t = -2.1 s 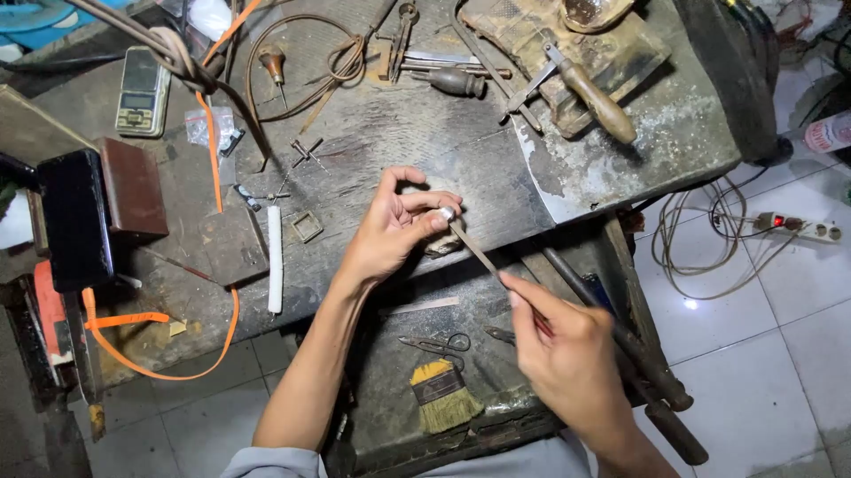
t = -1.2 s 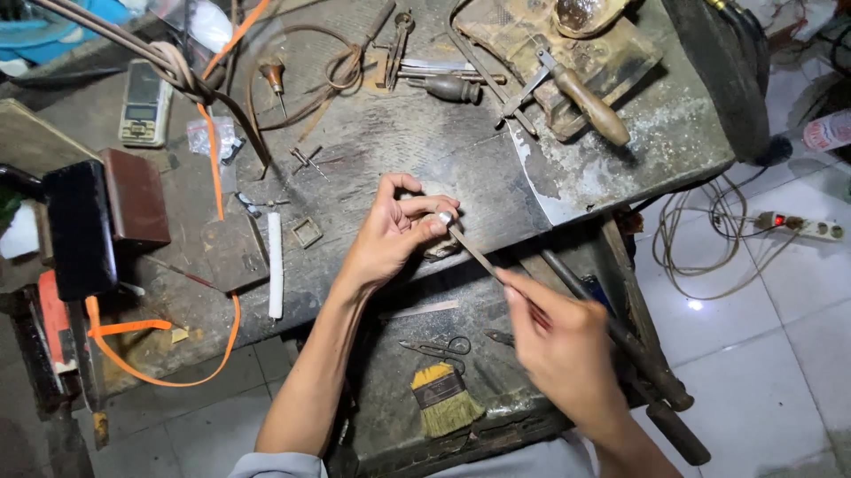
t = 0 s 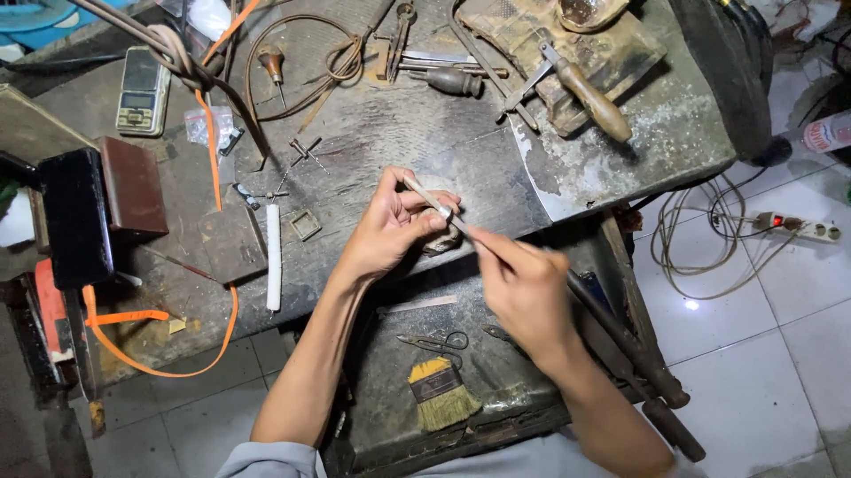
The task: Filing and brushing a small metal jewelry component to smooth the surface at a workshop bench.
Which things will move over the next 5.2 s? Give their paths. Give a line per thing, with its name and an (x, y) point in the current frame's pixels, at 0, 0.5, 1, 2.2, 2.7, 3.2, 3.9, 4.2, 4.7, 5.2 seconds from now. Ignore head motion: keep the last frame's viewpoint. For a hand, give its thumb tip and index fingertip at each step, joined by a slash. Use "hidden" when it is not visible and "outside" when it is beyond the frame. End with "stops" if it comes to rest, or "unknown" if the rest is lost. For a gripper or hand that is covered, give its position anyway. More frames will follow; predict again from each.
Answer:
metal hand file with red handle: (452, 219) (454, 219) (451, 217) (493, 263) (493, 256) (456, 213) (457, 225) (483, 270) (484, 271) (491, 267)
right hand: (484, 250)/(466, 240) (485, 251)/(468, 238) (480, 241)/(462, 231) (516, 289)/(503, 266) (524, 289)/(505, 275) (489, 246)/(472, 233) (488, 264)/(478, 250) (506, 310)/(494, 281) (505, 309)/(496, 284) (515, 304)/(506, 281)

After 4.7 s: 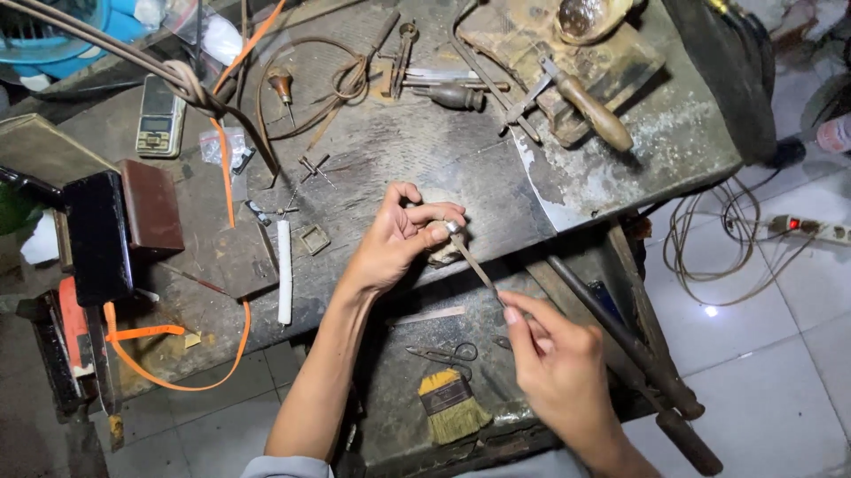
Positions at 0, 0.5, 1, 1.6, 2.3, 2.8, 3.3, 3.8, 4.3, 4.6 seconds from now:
metal hand file with red handle: (487, 281) (494, 277) (507, 282) (484, 270) (478, 262) (465, 252) (455, 240) stops
small silver ring: (451, 227) (452, 227) (448, 219) (451, 242) stops
left hand: (442, 231)/(419, 205) (443, 232)/(418, 208) (441, 223)/(409, 198) (461, 250)/(426, 251) (461, 247)/(453, 238) (456, 247)/(448, 247) (451, 246)/(445, 248) (452, 246)/(446, 248) (455, 247)/(447, 247) (455, 246)/(448, 237)
right hand: (508, 319)/(499, 294) (518, 314)/(510, 291) (552, 325)/(537, 299) (513, 307)/(503, 287) (504, 298)/(480, 279) (494, 289)/(466, 268) (488, 273)/(458, 251) (490, 278)/(460, 257) (494, 282)/(466, 260) (494, 280)/(466, 262)

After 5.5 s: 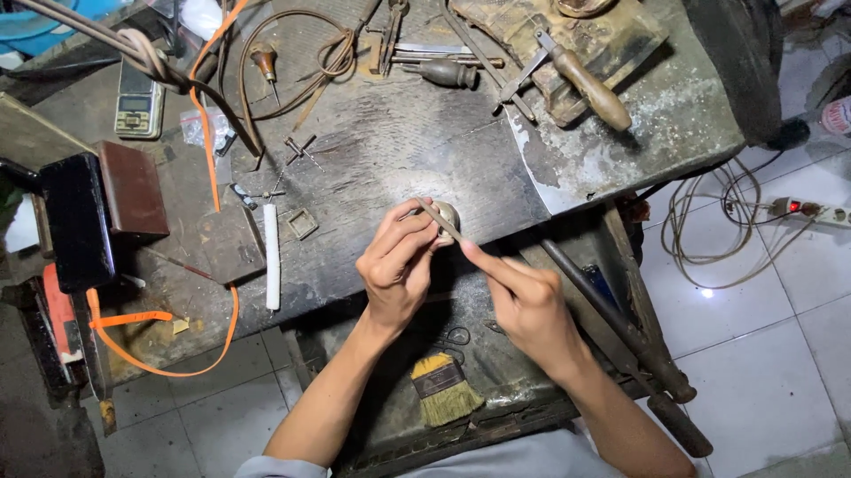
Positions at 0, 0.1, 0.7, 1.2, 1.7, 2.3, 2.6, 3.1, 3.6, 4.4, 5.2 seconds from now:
metal hand file with red handle: (460, 240) (446, 222) (466, 249) (470, 253) (472, 251) (452, 221) (468, 246) (459, 247) (451, 235) (460, 249) (469, 264)
right hand: (492, 273)/(464, 254) (476, 250)/(445, 232) (501, 286)/(475, 268) (503, 288)/(475, 268) (503, 286)/(478, 268) (483, 253)/(459, 236) (499, 279)/(478, 260) (493, 284)/(467, 265) (486, 266)/(456, 249) (491, 286)/(466, 259) (498, 302)/(473, 276)

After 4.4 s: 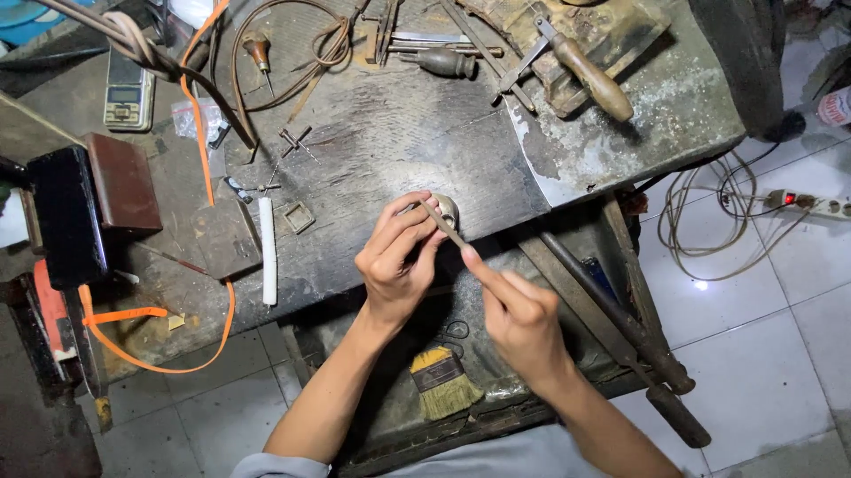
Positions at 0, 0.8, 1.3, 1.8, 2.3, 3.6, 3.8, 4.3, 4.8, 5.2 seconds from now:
metal hand file with red handle: (460, 243) (469, 258) (463, 242) (449, 219) (446, 223) (461, 245) (466, 244) (465, 239) (464, 241) (461, 228)
left hand: (449, 225)/(443, 218) (448, 223)/(442, 218) (451, 223)/(443, 219) (451, 223)/(441, 219) (451, 224)/(442, 222) (441, 224)/(418, 245) (446, 228)/(434, 221) (463, 233)/(442, 226) stops
right hand: (491, 280)/(466, 253) (499, 296)/(473, 270) (493, 274)/(466, 251) (484, 251)/(457, 230) (481, 255)/(451, 232) (485, 277)/(467, 246) (487, 275)/(470, 248) (488, 274)/(470, 247) (491, 278)/(472, 252) (487, 265)/(468, 238)

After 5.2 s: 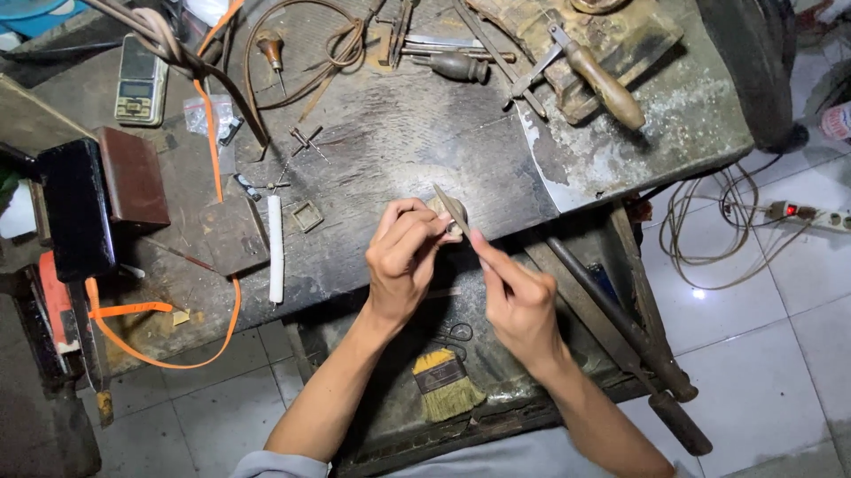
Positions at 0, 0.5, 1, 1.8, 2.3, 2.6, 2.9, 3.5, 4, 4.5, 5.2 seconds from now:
metal hand file with red handle: (465, 231) (453, 231) (464, 235) (454, 224) (466, 243) (454, 220) (476, 252) (485, 250) (494, 242) (485, 251) (464, 220)
left hand: (453, 228)/(448, 226) (452, 230)/(445, 234) (451, 227)/(447, 228) (448, 229)/(444, 232) (446, 229)/(442, 232) (448, 229)/(444, 232) (447, 227)/(445, 232) (451, 228)/(445, 228) (441, 222)/(449, 202) (467, 238)/(473, 218) (460, 227)/(462, 210)
right hand: (491, 268)/(473, 241) (484, 264)/(461, 240) (492, 271)/(470, 249) (481, 255)/(457, 235) (492, 276)/(468, 256) (483, 253)/(460, 233) (505, 286)/(483, 262) (507, 286)/(489, 260) (514, 272)/(501, 246) (512, 276)/(491, 255) (494, 246)/(473, 229)

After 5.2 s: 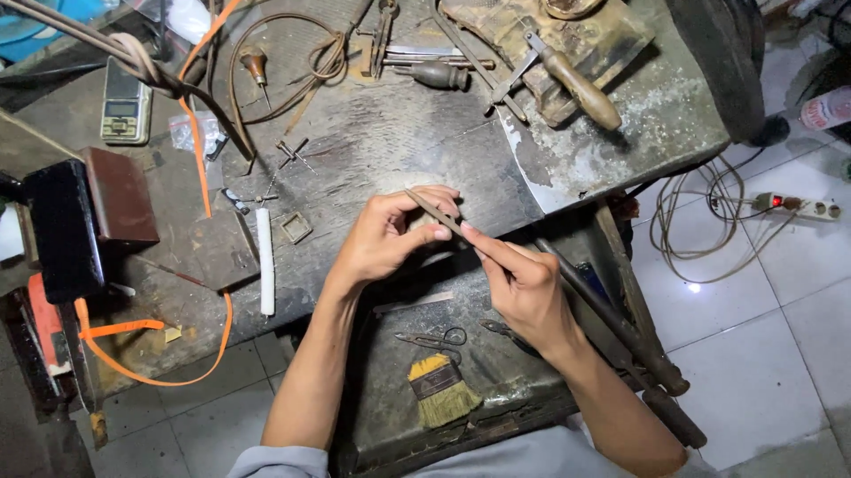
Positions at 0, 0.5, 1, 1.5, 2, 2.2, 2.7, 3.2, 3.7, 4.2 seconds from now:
metal hand file with red handle: (453, 227) (464, 239) (478, 252) (479, 204) (437, 185) stops
small silver ring: (447, 224) (444, 228) (445, 227) (441, 222) (417, 221) (415, 234) (401, 266) (402, 272) (374, 253) (406, 199)
yellow-handled paintbrush: (440, 389) (440, 389) (440, 389) (440, 389) (440, 389) (440, 389) (437, 401) (472, 260) (475, 256) (497, 216)
left hand: (450, 234)/(451, 218) (451, 236)/(453, 222) (451, 238)/(452, 222) (451, 232)/(450, 212) (412, 218)/(400, 183) (415, 236)/(395, 190) (406, 275)/(406, 247) (418, 282)/(403, 256) (396, 245)/(379, 250) (409, 210)/(412, 193)
right hand: (484, 251)/(462, 235) (495, 266)/(475, 250) (506, 279)/(488, 264) (497, 218)/(487, 196) (432, 369)/(435, 331) (444, 394)/(444, 363) (444, 410)/(442, 386) (480, 286)/(509, 256) (482, 280)/(510, 250) (487, 242)/(513, 204)

